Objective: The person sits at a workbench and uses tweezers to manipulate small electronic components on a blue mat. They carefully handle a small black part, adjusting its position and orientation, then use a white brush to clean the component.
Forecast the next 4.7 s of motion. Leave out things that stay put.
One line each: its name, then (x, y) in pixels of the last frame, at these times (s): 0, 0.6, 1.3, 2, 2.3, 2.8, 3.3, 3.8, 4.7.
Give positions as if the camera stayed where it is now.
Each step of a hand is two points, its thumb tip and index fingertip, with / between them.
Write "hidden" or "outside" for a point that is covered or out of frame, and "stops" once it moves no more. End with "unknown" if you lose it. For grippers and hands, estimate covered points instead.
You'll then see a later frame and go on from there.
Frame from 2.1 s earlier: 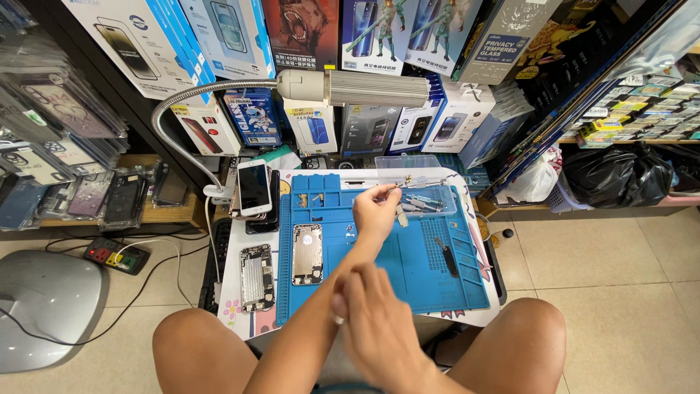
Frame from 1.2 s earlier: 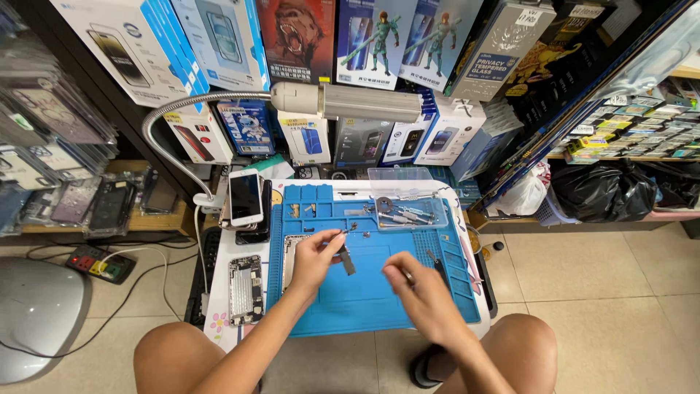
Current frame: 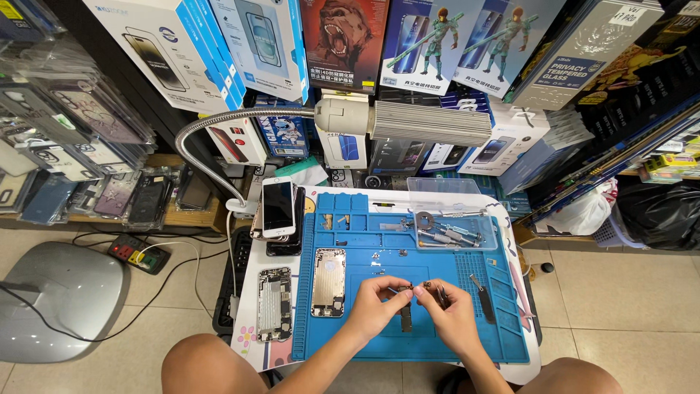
black phone flex cable: (402, 298) (397, 286) (400, 281) stops
metal tweezers: (436, 293) (443, 291) (431, 303) (432, 317) (434, 317) (432, 322) (430, 324) (429, 324) (432, 317)
left hand: (413, 291)/(413, 287) (399, 280)/(402, 275) (401, 279)/(403, 276) (403, 286)/(405, 281) stops
right hand: (418, 289)/(416, 301) (436, 288)/(430, 283) (406, 293)/(413, 304) (409, 298)/(406, 291) (410, 295)/(407, 288) (408, 297)/(404, 291) stops

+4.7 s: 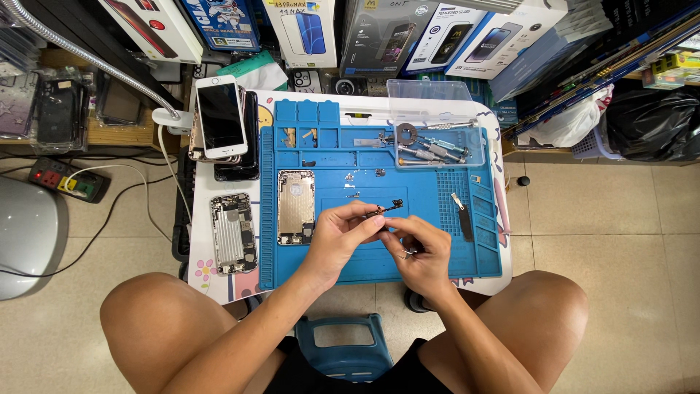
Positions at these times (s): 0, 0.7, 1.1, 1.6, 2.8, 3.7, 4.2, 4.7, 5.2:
metal tweezers: (412, 248) (412, 250) (414, 250) (414, 252) (411, 256) (409, 255) (416, 232) (420, 238) (420, 238)
right hand: (381, 229)/(380, 223) (382, 229)/(381, 221) (384, 228)/(385, 218) (385, 229)/(384, 220) (382, 233)/(381, 222) (379, 234)/(377, 223) (401, 225)/(398, 218) (394, 226)/(395, 218) (392, 227)/(393, 224)

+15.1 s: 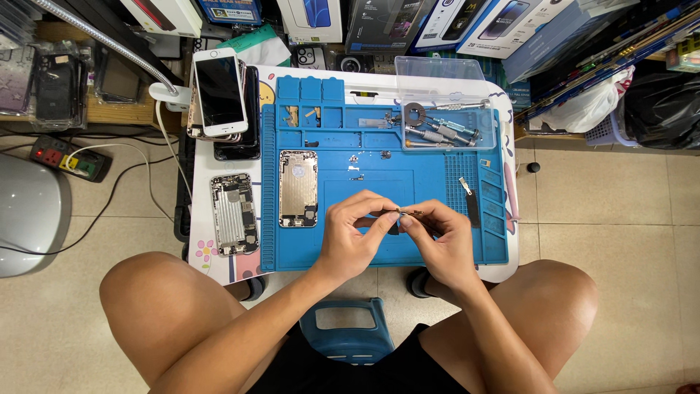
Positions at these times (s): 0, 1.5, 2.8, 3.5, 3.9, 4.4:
black phone flex cable: (395, 216) (394, 209) (385, 201) stops
left hand: (397, 212)/(400, 208) (393, 207)/(396, 201) (389, 200)/(386, 189) stops
right hand: (399, 215)/(397, 214) (411, 210)/(409, 207) (392, 219)/(393, 216) stops

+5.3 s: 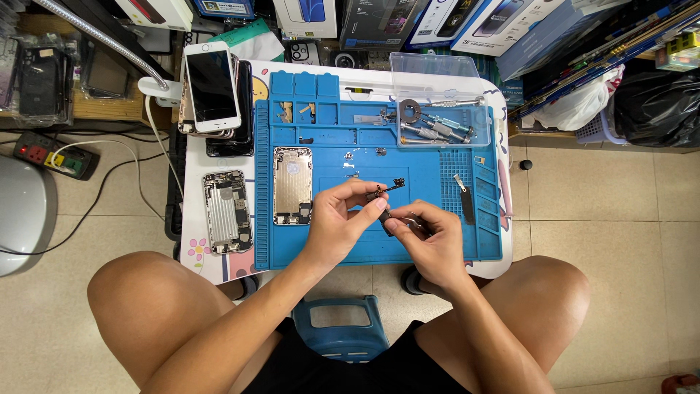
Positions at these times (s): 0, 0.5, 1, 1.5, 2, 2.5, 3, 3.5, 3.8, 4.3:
metal tweezers: (420, 227) (419, 226) (418, 224) (418, 224) (416, 218) (411, 221) (411, 219) (427, 208) (424, 214) (423, 216)
right hand: (388, 220)/(388, 217) (387, 220)/(388, 217) (388, 219)/(389, 216) (389, 219)/(390, 215) (388, 215)/(389, 210) (386, 220)/(385, 215) (386, 219)/(385, 213) (414, 204)/(416, 196) (403, 206)/(403, 197) (400, 206)/(400, 203)

